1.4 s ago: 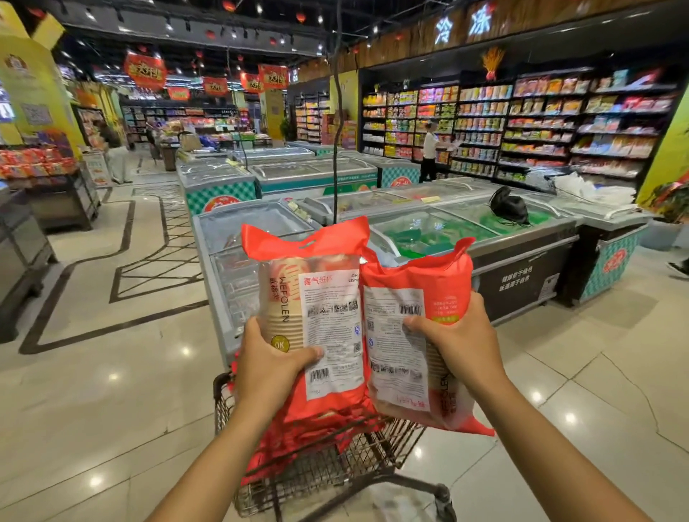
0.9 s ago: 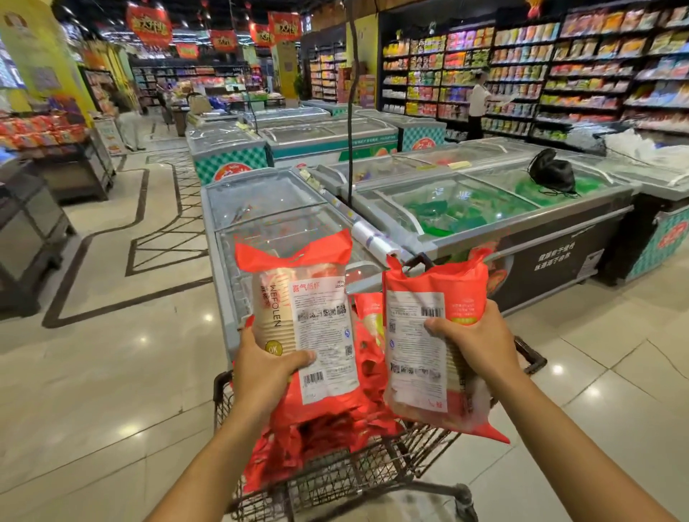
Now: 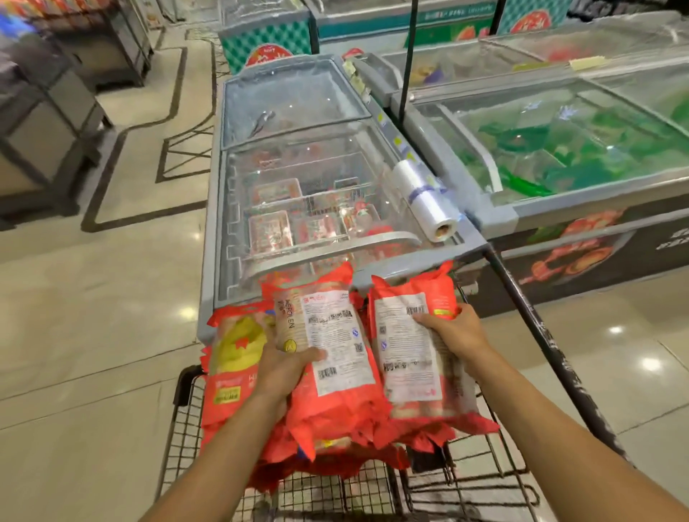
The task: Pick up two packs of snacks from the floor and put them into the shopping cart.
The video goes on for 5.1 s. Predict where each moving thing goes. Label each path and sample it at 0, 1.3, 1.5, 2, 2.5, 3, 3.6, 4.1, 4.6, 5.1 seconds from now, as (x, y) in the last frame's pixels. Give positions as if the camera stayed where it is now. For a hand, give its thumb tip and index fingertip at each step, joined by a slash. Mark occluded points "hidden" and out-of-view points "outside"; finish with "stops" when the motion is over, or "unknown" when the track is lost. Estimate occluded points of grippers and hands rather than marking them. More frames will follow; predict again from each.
red snack pack with white label: (327, 353) (317, 398) (317, 398) (317, 398) hidden hidden hidden hidden hidden hidden
left hand: (324, 366)/(306, 340) (300, 339)/(272, 298) (217, 381)/(184, 325) unknown
right hand: (411, 321)/(427, 320) (335, 320)/(346, 277) (250, 360)/(266, 303) outside unknown

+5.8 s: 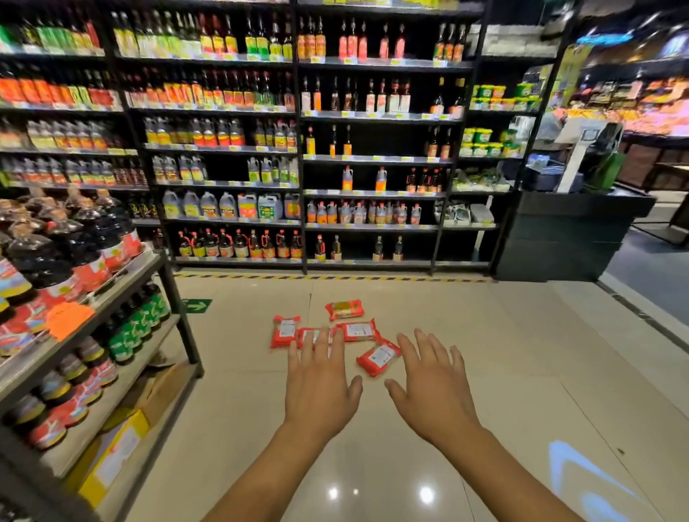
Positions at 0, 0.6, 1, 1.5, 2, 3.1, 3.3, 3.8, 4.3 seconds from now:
red snack pack with white label: (326, 363) (326, 363) (326, 363) (326, 363) (326, 363) (326, 363) (326, 366) (325, 370) (333, 317)
red snack pack with white label: (379, 356) (379, 356) (379, 356) (379, 356) (379, 356) (379, 351) (380, 350) (378, 354) (374, 310)
left hand: (362, 365)/(337, 318) (348, 292)/(332, 265) (347, 258)/(334, 239) (345, 260)/(334, 245) (337, 264)/(329, 256) (335, 355)/(319, 347) (335, 355)/(316, 351) (330, 359)/(318, 361) (335, 312)/(325, 310)
right hand: (386, 368)/(401, 323) (367, 288)/(378, 265) (363, 256)/(370, 240) (364, 258)/(373, 249) (364, 261)/(374, 257) (372, 354)/(388, 353) (373, 354)/(387, 353) (372, 357)/(384, 359) (369, 314)/(382, 310)

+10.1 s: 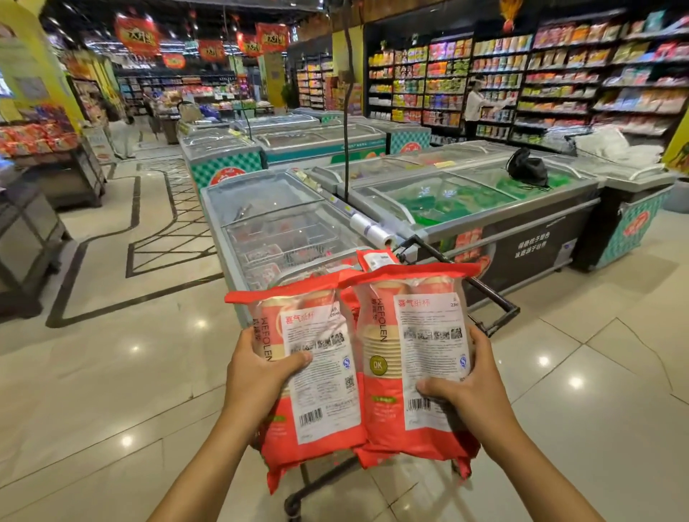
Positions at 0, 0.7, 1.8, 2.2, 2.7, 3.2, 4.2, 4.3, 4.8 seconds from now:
red snack pack with white label: (308, 372) (299, 296) (308, 294) (311, 290) (306, 294) (306, 294) hidden hidden hidden
red snack pack with white label: (417, 361) (388, 271) (390, 250) (386, 242) (384, 235) hidden hidden hidden hidden
left hand: (314, 358)/(280, 331) (297, 287)/(277, 282) (303, 283)/(294, 288) (303, 275)/(279, 277) (289, 246)/(264, 239) (113, 340)/(44, 336) unknown
right hand: (418, 394)/(452, 330) (395, 294)/(415, 261) (395, 262)/(395, 255) (386, 249)/(392, 238) (305, 245)/(301, 231) (119, 316)/(101, 276) unknown

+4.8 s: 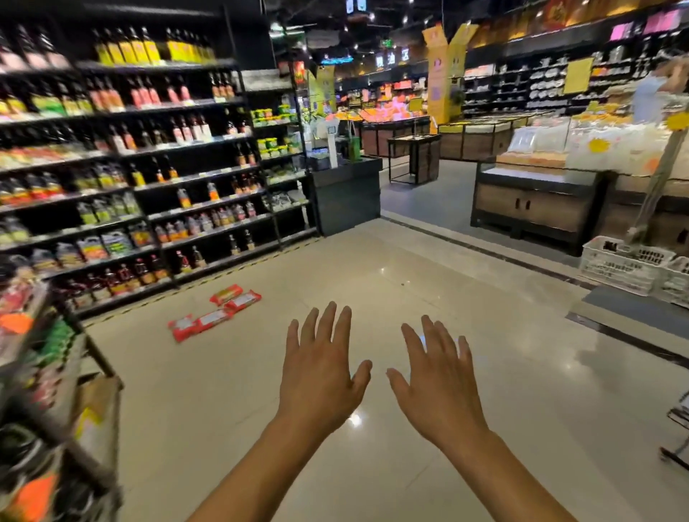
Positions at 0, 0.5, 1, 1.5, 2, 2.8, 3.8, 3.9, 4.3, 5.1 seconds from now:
left hand: (373, 348)/(344, 295) (334, 281)/(312, 252) (294, 255)/(275, 236) (279, 225)/(260, 211) (271, 223)/(254, 213) (255, 199)/(244, 192) (252, 187)/(240, 184) (248, 189)/(237, 185) (233, 188)/(221, 186) (211, 226)/(202, 232)
right hand: (387, 357)/(405, 314) (348, 307)/(357, 280) (311, 269)/(318, 255) (291, 225)/(291, 212) (280, 220)/(279, 210) (267, 196)/(268, 189) (261, 184)/(259, 180) (257, 185)/(254, 181) (239, 185)/(236, 181) (212, 222)/(206, 223)

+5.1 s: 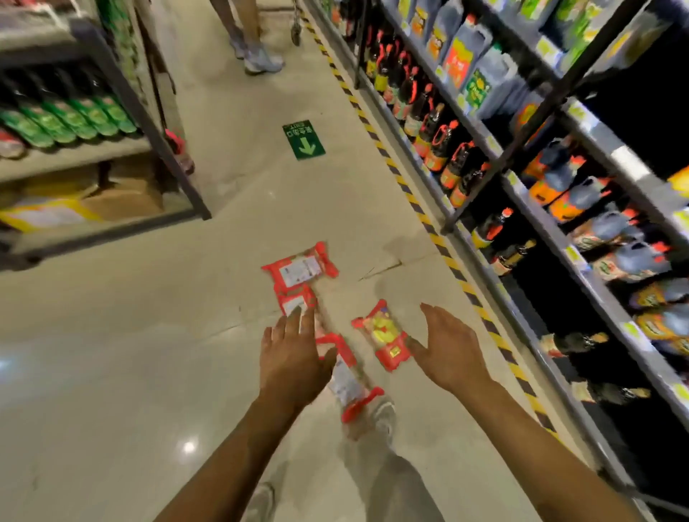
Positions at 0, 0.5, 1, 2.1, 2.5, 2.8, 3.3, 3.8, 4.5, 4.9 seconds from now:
red snack pack with white label: (347, 379) (347, 379) (343, 375) outside hidden hidden hidden hidden hidden hidden
red snack pack with gold emblem: (383, 335) (383, 335) (382, 334) (145, 274) hidden hidden hidden hidden hidden hidden
left hand: (335, 343)/(307, 305) (352, 364)/(327, 351) (349, 382)/(334, 381) (2, 426)/outside unknown
right hand: (406, 336)/(425, 303) (385, 340)/(395, 325) (375, 337)/(393, 315) (120, 309)/(176, 206) unknown

